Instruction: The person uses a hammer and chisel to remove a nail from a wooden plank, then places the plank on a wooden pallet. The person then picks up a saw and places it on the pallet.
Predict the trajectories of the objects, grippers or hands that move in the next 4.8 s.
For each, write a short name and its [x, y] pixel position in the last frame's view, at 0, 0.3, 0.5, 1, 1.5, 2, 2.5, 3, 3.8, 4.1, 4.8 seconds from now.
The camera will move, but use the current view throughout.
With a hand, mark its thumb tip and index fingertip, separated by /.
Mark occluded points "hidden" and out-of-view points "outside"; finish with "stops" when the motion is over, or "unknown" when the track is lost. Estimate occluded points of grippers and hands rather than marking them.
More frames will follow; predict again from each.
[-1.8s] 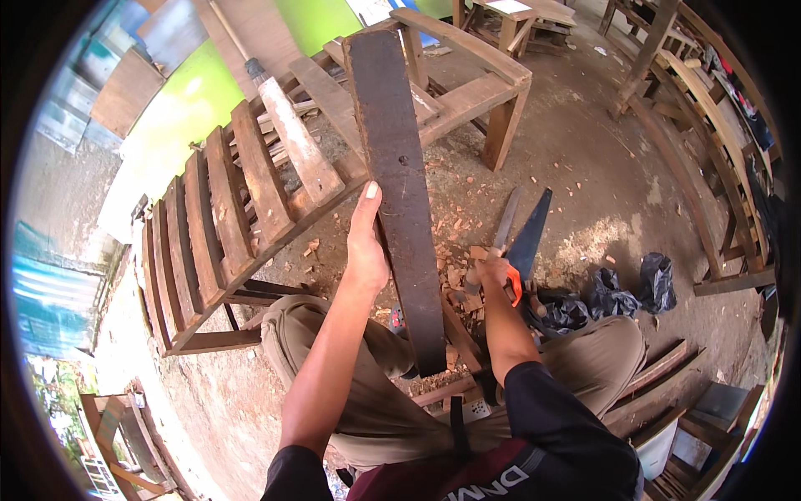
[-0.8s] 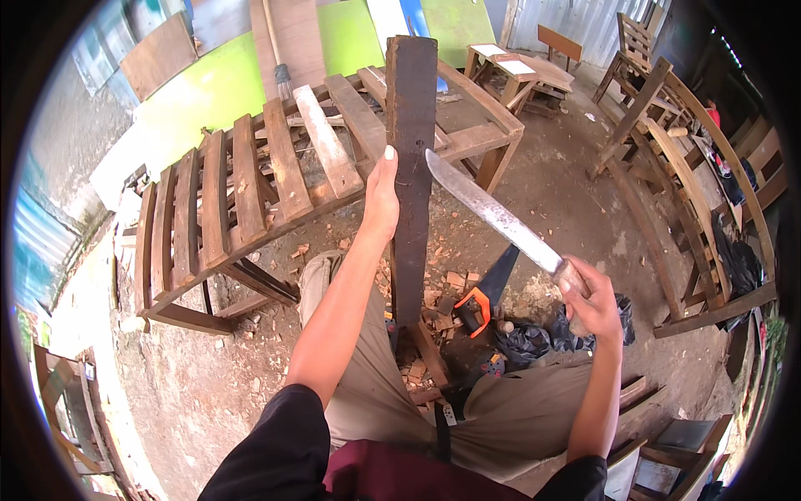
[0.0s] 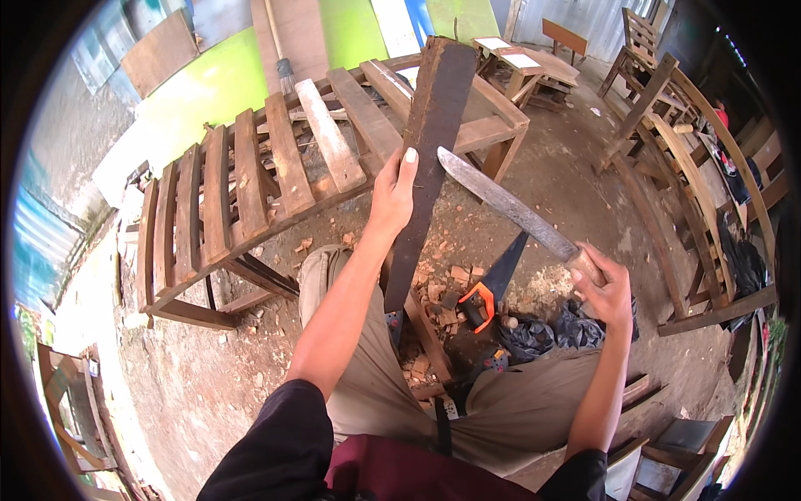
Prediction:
long dark wooden plank: [428, 169] [413, 188] [406, 190] [407, 193] [383, 192] [356, 218] [359, 189] [456, 206] [413, 197] [419, 190] [395, 199]
machete with wooden handle: [528, 222] [548, 202] [532, 208] [534, 209] [552, 199] [479, 272] [455, 261] stops
left hand: [408, 150]/[411, 143] [380, 142]/[424, 159] [367, 143]/[416, 158] [367, 142]/[418, 153] [343, 149]/[382, 157] [346, 160]/[342, 172] [359, 150]/[376, 161] [437, 162]/[451, 174] [399, 149]/[441, 166] [375, 146]/[423, 158] [349, 146]/[395, 157]
right hand: [574, 271]/[578, 244] [588, 264]/[586, 238] [579, 266]/[579, 240] [577, 264]/[579, 239] [539, 250]/[555, 246] [468, 290]/[486, 279] [397, 319]/[419, 278] [442, 301]/[480, 288] [504, 340]/[525, 313] [472, 329]/[484, 301] [468, 314]/[472, 306]

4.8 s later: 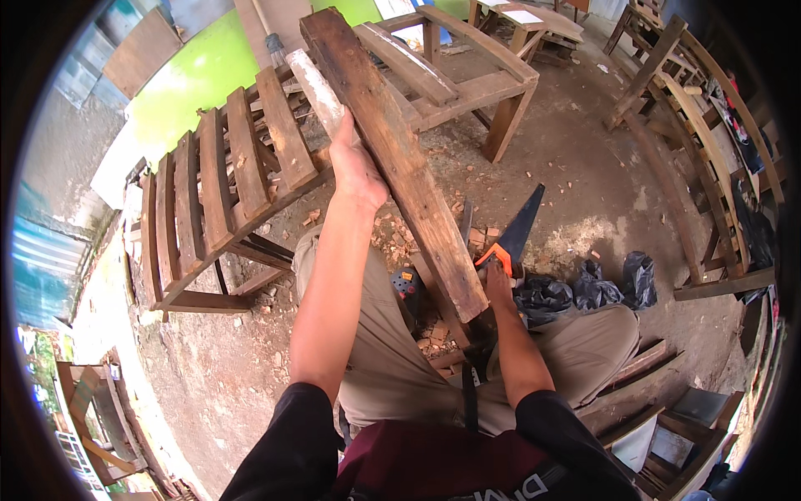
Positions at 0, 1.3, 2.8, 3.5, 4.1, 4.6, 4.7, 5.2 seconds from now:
long dark wooden plank: [400, 163] [445, 182] [454, 144] [465, 163] [452, 175] [444, 176] [449, 182] [478, 189]
claw hammer with wooden handle: hidden [577, 261] [501, 283] [546, 376] [535, 358] [537, 345] [528, 347] [544, 324]
left hand: [345, 112]/[397, 118] [408, 105]/[438, 116] [432, 102]/[457, 114] [433, 78]/[443, 93] [431, 95]/[456, 116] [419, 96]/[450, 119] [425, 99]/[459, 124] [483, 133]/[504, 164]
right hand: [484, 276]/[488, 268] [594, 231]/[586, 242] [549, 247]/[544, 273] [585, 449]/[560, 439] [605, 331]/[586, 340] [622, 310]/[599, 334] [607, 297]/[588, 324] [607, 229]/[590, 264]

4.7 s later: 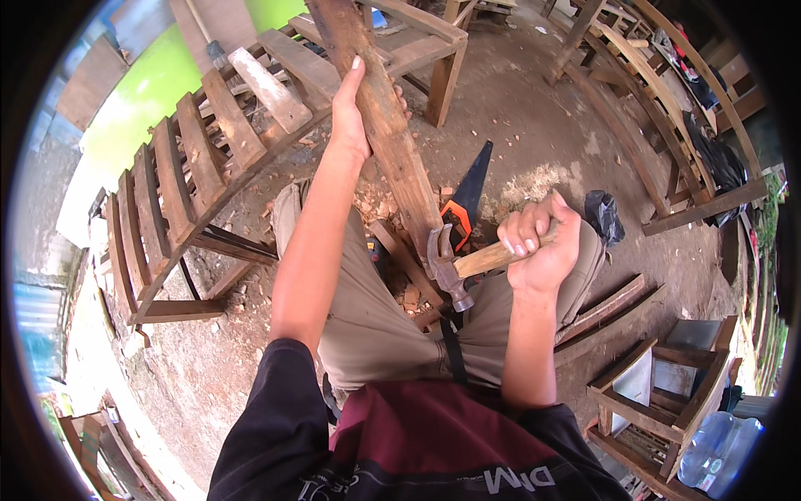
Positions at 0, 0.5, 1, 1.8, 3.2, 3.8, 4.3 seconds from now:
long dark wooden plank: [388, 132] [417, 132] [400, 127] [377, 113] [394, 117] [401, 130] [414, 131]
claw hammer with wooden handle: [488, 258] [487, 212] [478, 197] [478, 231] [470, 185] [477, 199] [470, 210]
left hand: [355, 60]/[391, 79] [412, 79]/[438, 107] [393, 69]/[414, 93] [354, 59]/[381, 74] [384, 69]/[399, 83] [397, 71]/[418, 95] [413, 72]/[419, 89]
right hand: [561, 203]/[547, 232] [540, 131]/[531, 166] [564, 167]/[545, 194] [577, 171]/[556, 208] [558, 147]/[533, 169] [571, 169]/[542, 198] [542, 230]/[518, 244]

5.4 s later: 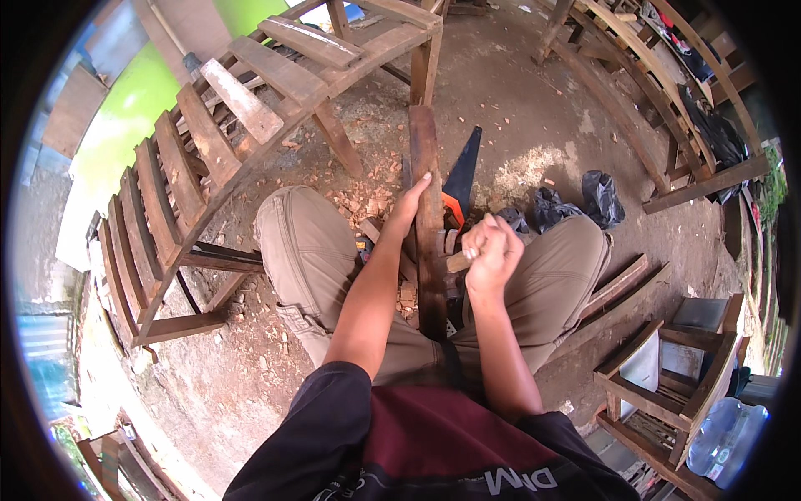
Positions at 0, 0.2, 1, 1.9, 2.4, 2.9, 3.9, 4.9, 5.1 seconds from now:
long dark wooden plank: [428, 219] [422, 233] [410, 227] [365, 145] [353, 139] [345, 136] [415, 153] [478, 172] [470, 178]
claw hammer with wooden handle: [462, 259] [451, 255] [505, 266] [537, 228] [494, 257] [506, 225] [503, 232] [511, 223] [500, 229]
left hand: [426, 175]/[430, 187] [432, 168]/[397, 173] [417, 155]/[388, 146] [303, 65]/[276, 72] [216, 110]/[238, 90] [193, 119]/[223, 80] [431, 135]/[406, 126] [453, 221]/[457, 234] [471, 231]/[484, 232]
right hand: [488, 220]/[482, 246] [454, 226]/[456, 253] [575, 248]/[560, 274] [591, 186]/[584, 203] [503, 187]/[491, 190] [469, 220]/[489, 174] [521, 184]/[513, 201] [504, 149]/[506, 149] [494, 151]/[496, 155]

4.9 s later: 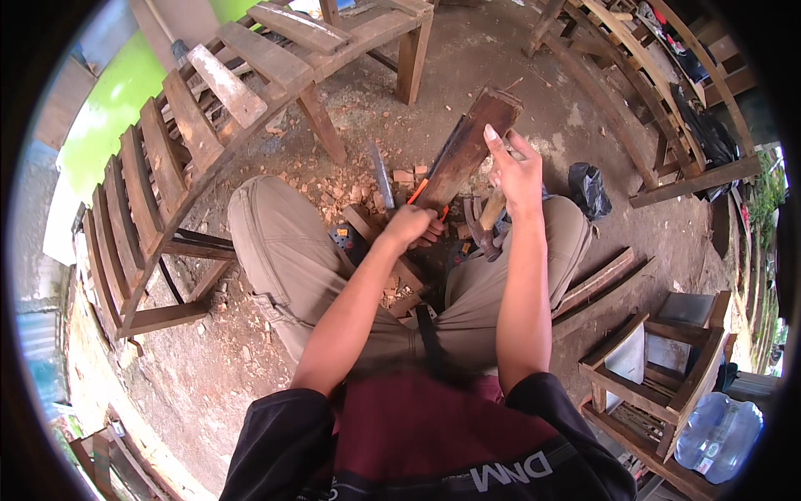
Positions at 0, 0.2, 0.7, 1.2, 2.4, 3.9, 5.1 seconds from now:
long dark wooden plank: [459, 157] [451, 162] [456, 162] [455, 163] [431, 129] [407, 157] [378, 159]
claw hammer with wooden handle: [493, 208] [482, 214] [490, 213] [488, 215] [515, 198] [451, 200] [463, 207]
left hand: [434, 207]/[439, 221] [452, 217]/[466, 219] [457, 218]/[466, 224] [456, 210]/[465, 203] [405, 104]/[432, 125] [377, 77]/[390, 83] [323, 74]/[361, 85]
right hand: [486, 133]/[488, 133] [476, 135]/[479, 139] [479, 141]/[481, 143] [480, 142]/[485, 153] [539, 79]/[522, 118] [544, 134]/[523, 183] [598, 206]/[565, 236]

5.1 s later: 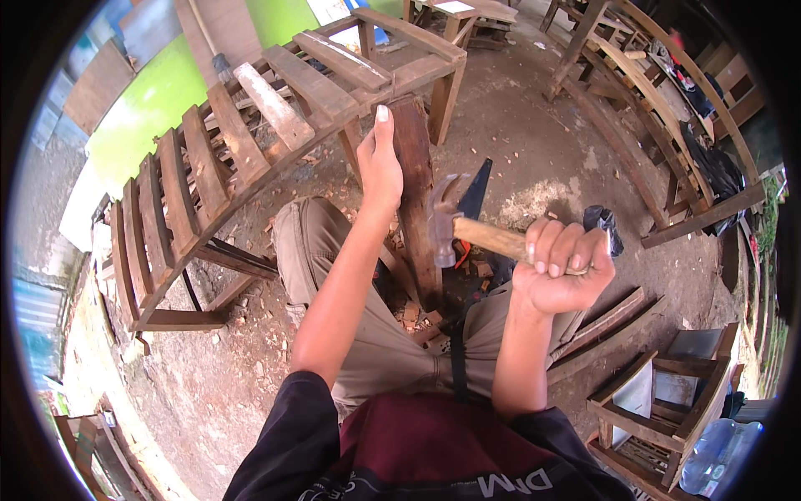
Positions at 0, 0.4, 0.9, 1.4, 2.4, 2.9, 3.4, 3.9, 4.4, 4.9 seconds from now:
long dark wooden plank: [417, 194] [416, 180] [435, 191] [435, 193] [426, 190] [426, 205] [418, 200] [409, 197] [401, 196] [431, 197]
claw hammer with wooden handle: [496, 239] [473, 261] [466, 250] [466, 244] [478, 227] [488, 233] [479, 247] [529, 216] [497, 226] [485, 207]
left hand: [376, 111]/[405, 125] [346, 120]/[393, 116] [411, 121]/[434, 131] [410, 124]/[432, 132] [435, 141]/[439, 149] [386, 120]/[417, 124] [372, 115]/[408, 121] [361, 116]/[393, 118] [363, 112]/[386, 116] [405, 120]/[434, 137]
right hand: [606, 239]/[579, 265] [573, 213]/[558, 244] [524, 187]/[518, 232] [527, 180]/[517, 223] [573, 177]/[558, 209] [579, 217]/[555, 243] [529, 222]/[522, 251] [525, 185]/[508, 209] [467, 202]/[474, 226] [451, 186]/[466, 218]

